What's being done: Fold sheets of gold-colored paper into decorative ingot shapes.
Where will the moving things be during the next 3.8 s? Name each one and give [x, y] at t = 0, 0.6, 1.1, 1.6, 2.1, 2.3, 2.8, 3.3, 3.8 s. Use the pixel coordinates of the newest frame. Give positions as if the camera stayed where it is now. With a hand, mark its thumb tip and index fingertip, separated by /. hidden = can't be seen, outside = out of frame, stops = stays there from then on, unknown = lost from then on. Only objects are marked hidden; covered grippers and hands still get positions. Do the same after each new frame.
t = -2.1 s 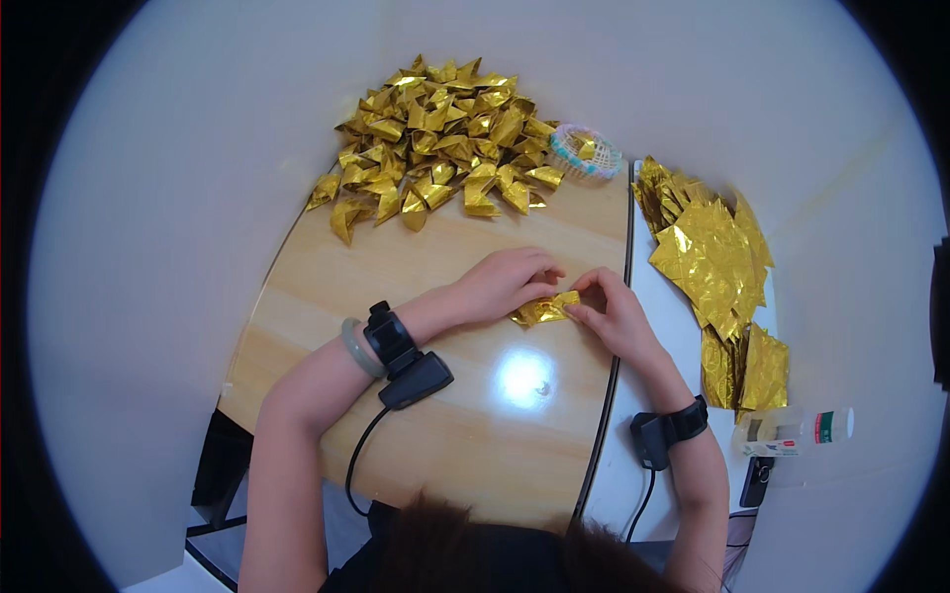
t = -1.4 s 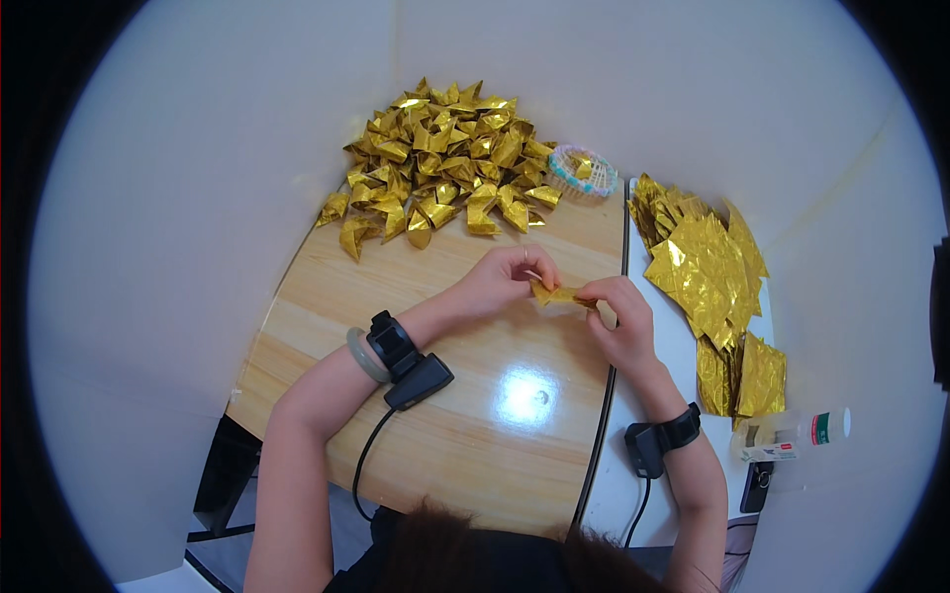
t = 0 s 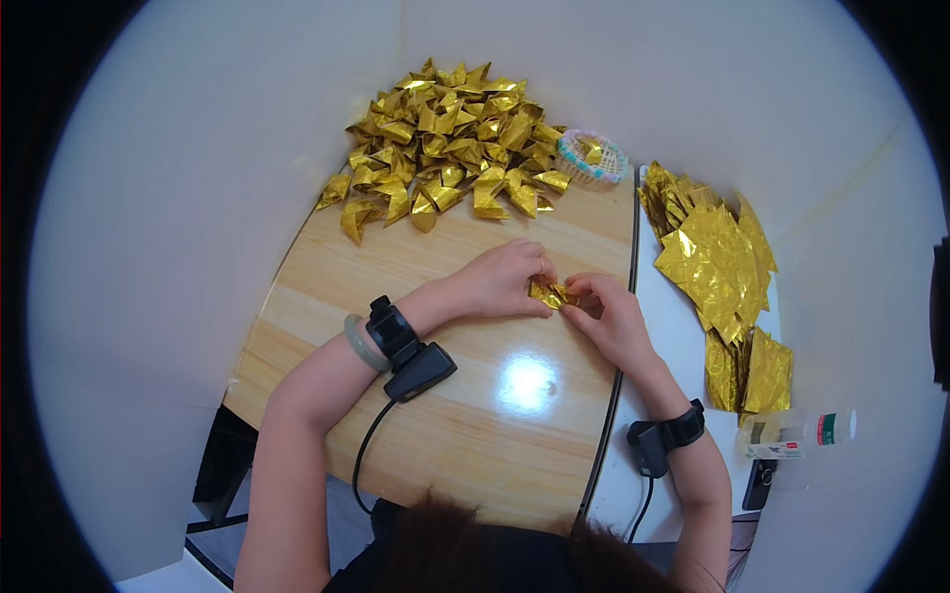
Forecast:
gold paper ingot: [552, 295] [551, 296] [550, 303] [557, 304] [571, 277] [572, 274] [562, 296] [594, 262] [576, 269]
left hand: [544, 308]/[549, 283] [543, 300]/[544, 282] [545, 301]/[541, 287] [559, 295]/[557, 291] [563, 276]/[561, 265] [562, 275]/[559, 265] [562, 267]/[561, 275] [568, 264]/[570, 266] [568, 268]/[564, 277]
right hand: [569, 310]/[575, 290] [573, 311]/[570, 296] [571, 307]/[579, 290] [577, 290]/[581, 284] [573, 285]/[568, 293] [577, 287]/[574, 288] [568, 295]/[568, 298] [586, 279]/[585, 269] [599, 273]/[575, 261]

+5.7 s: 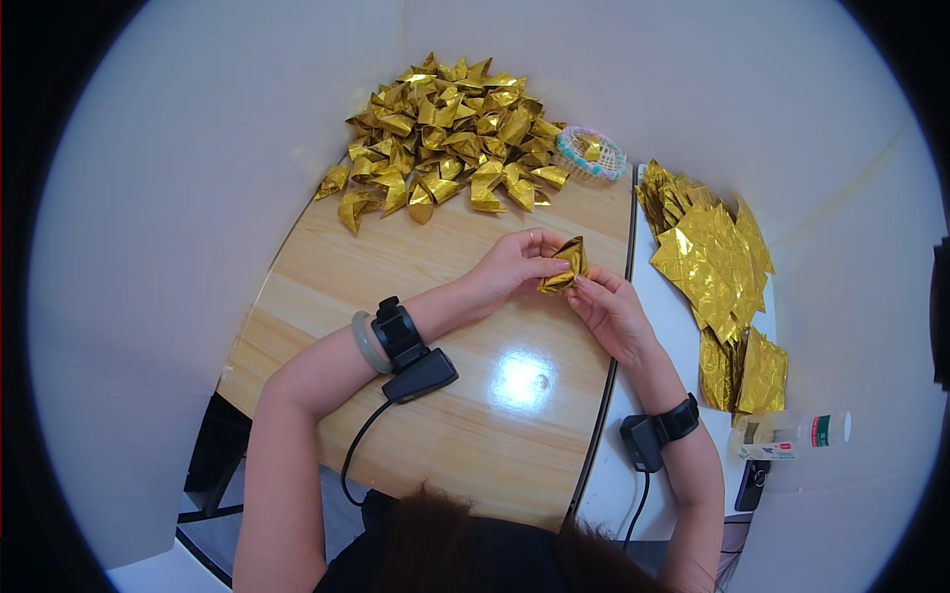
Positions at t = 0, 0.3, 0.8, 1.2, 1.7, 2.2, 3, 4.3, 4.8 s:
gold paper ingot: [566, 267] [560, 272] [560, 275] [553, 272] [553, 280] stops
left hand: [567, 264]/[568, 249] [569, 263]/[570, 254] [553, 262]/[557, 252] [533, 284]/[546, 261] [531, 286]/[534, 274] [537, 286]/[537, 274] [538, 293]/[538, 276] [534, 296]/[541, 274] [533, 302]/[544, 267]
right hand: [582, 279]/[577, 276] [573, 285]/[566, 277] [576, 301]/[583, 258] [567, 296]/[576, 260] [564, 299]/[569, 274] [564, 299]/[568, 276] [568, 306]/[573, 286] [564, 305]/[568, 280] [557, 302]/[567, 270]

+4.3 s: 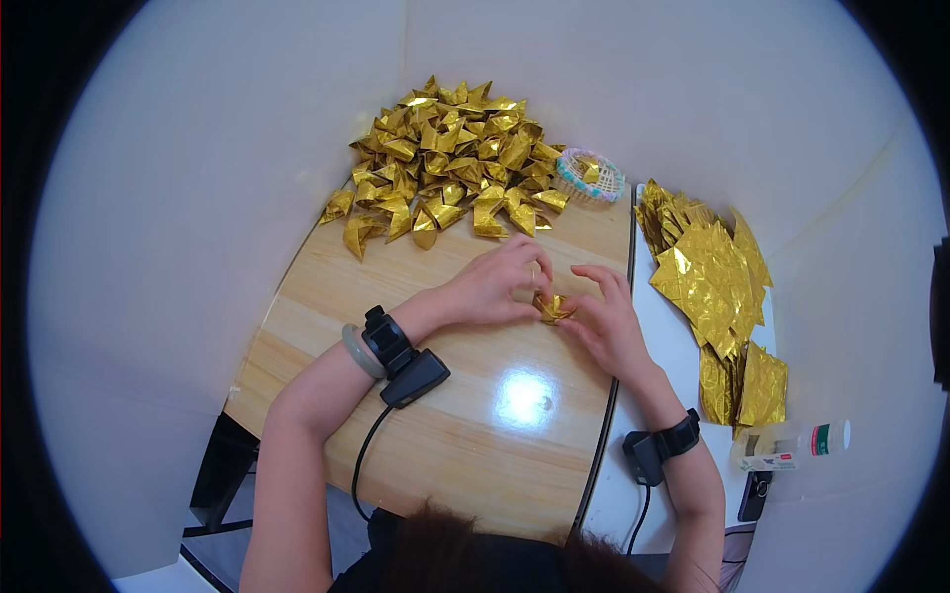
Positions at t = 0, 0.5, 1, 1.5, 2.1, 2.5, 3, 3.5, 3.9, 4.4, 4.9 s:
gold paper sheet with brown backing: [705, 282] [705, 282] [705, 282] [705, 282] [714, 282] [731, 283] [578, 285] [545, 307] [555, 303] [560, 302] [556, 316]
left hand: [536, 319]/[542, 297] [535, 325]/[545, 290] [548, 314]/[553, 283] [490, 192]/[489, 182] [511, 253]/[520, 251] [512, 254]/[520, 254] [524, 245]/[539, 246] [521, 263]/[522, 241] [529, 273]/[533, 259] [509, 279]/[523, 281] [528, 300]/[539, 283]
right hand: [565, 326]/[568, 302] [558, 324]/[568, 292] [557, 318]/[571, 283] [571, 311]/[589, 270] [661, 285]/[703, 270] [701, 272]/[721, 260] [662, 262]/[626, 247] [576, 309]/[577, 276] [604, 292]/[608, 259] [619, 285]/[599, 282] [594, 305]/[594, 277]

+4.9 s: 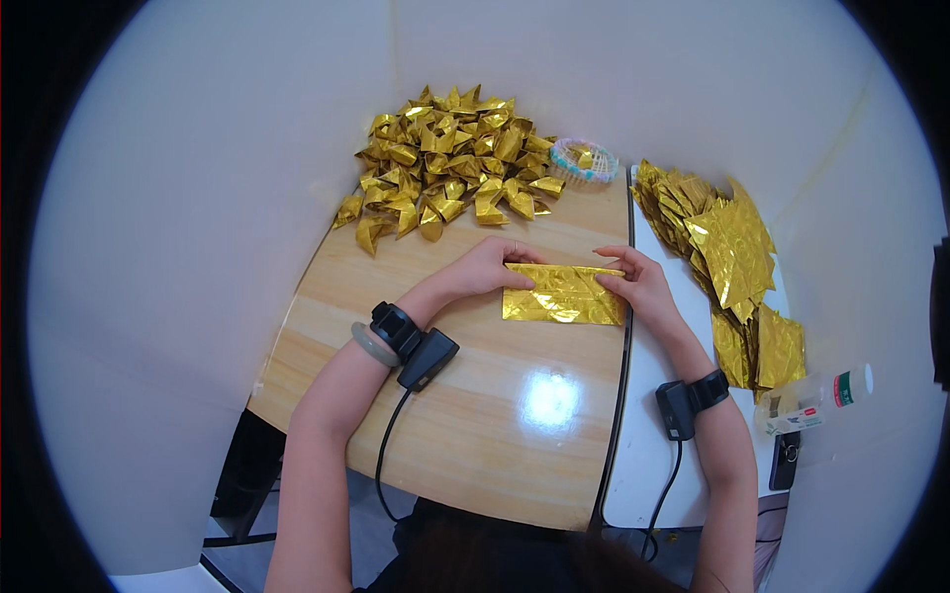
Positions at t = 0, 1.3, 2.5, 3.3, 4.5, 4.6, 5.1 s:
gold paper sheet with brown backing: [563, 294] [552, 270] [543, 298] [548, 306] [552, 282] [558, 292] [558, 280]
left hand: [534, 282]/[544, 266] [534, 302]/[529, 290] [517, 306]/[530, 289] [523, 310]/[531, 282] [527, 301]/[534, 275] [536, 279]/[537, 269] [527, 264]/[533, 250]
right hand: [599, 282]/[597, 255] [585, 299]/[584, 271] [590, 304]/[588, 296] [573, 317]/[581, 296] [573, 303]/[586, 280] [585, 286]/[588, 281] [595, 301]/[577, 270]

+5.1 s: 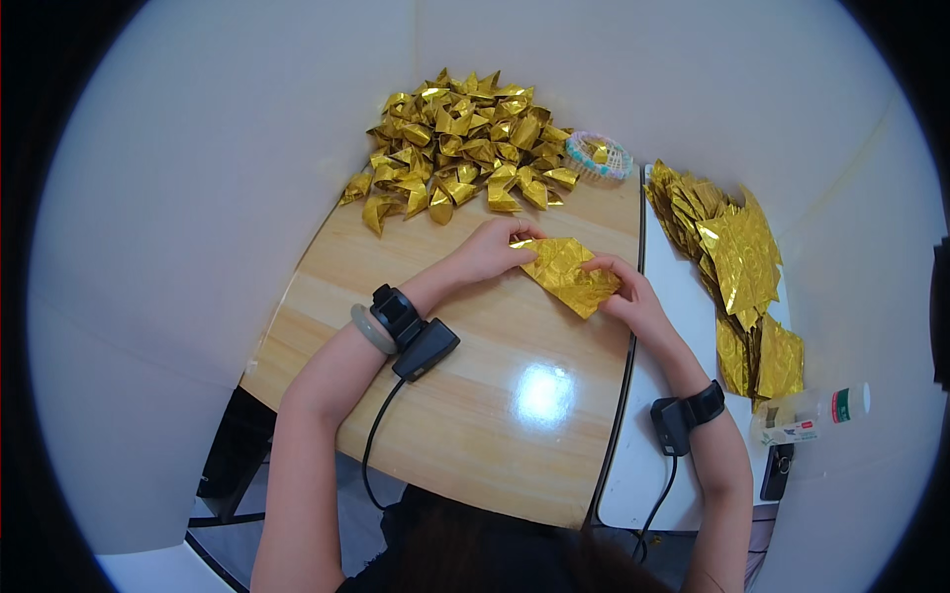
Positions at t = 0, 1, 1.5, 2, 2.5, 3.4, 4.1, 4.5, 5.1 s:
gold paper sheet with brown backing: [568, 273] [571, 294] [562, 284] [560, 291] [561, 293] [559, 283] [573, 289] [581, 290] [586, 294]
left hand: [535, 255]/[543, 242] [515, 282]/[541, 287] [528, 300]/[550, 282] [535, 318]/[540, 284] [537, 316]/[532, 293] [548, 278]/[546, 271] [548, 291]/[570, 282] [549, 288]/[577, 280] [567, 294]/[581, 289]
right hand: [602, 298]/[586, 264] [622, 292]/[605, 282] [609, 290]/[599, 278] [576, 313]/[587, 286] [578, 313]/[591, 297] [588, 292]/[588, 279] [586, 292]/[596, 276] [615, 285]/[623, 277] [608, 287]/[611, 274]

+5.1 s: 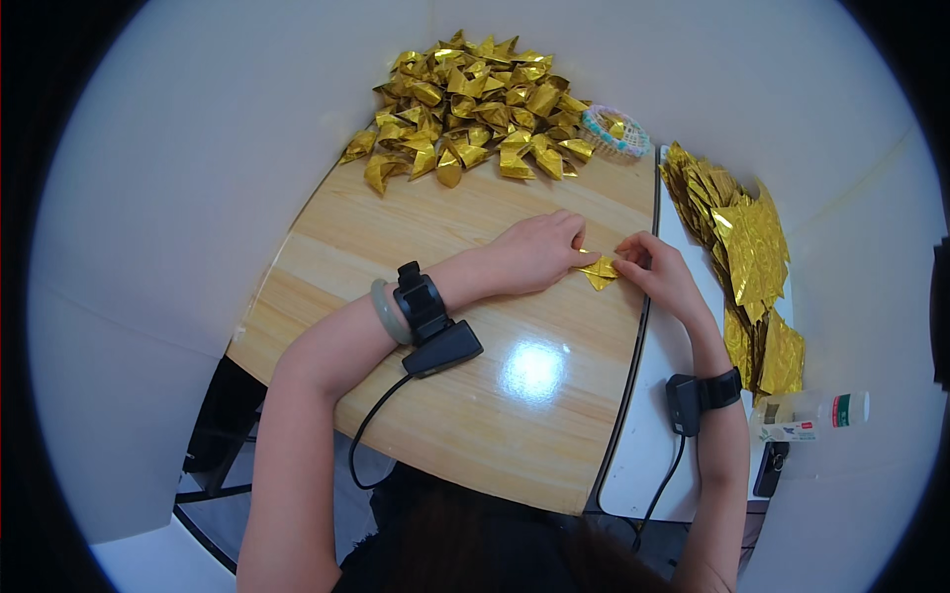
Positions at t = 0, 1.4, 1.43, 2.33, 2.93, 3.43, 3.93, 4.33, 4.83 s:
gold paper sheet with brown backing: [597, 270] [585, 264] [584, 263] [579, 260] [563, 251] [565, 253] [566, 267] [561, 273] [567, 289]
left hand: [578, 269]/[593, 264] [557, 262]/[581, 257] [558, 262]/[578, 255] [550, 267]/[574, 238] [551, 247]/[567, 231] [550, 249]/[565, 234] [553, 260]/[552, 258] [566, 266]/[583, 234] [571, 276]/[574, 249]
right hand: [620, 265]/[624, 252] [605, 265]/[609, 236] [603, 268]/[607, 238] unknown

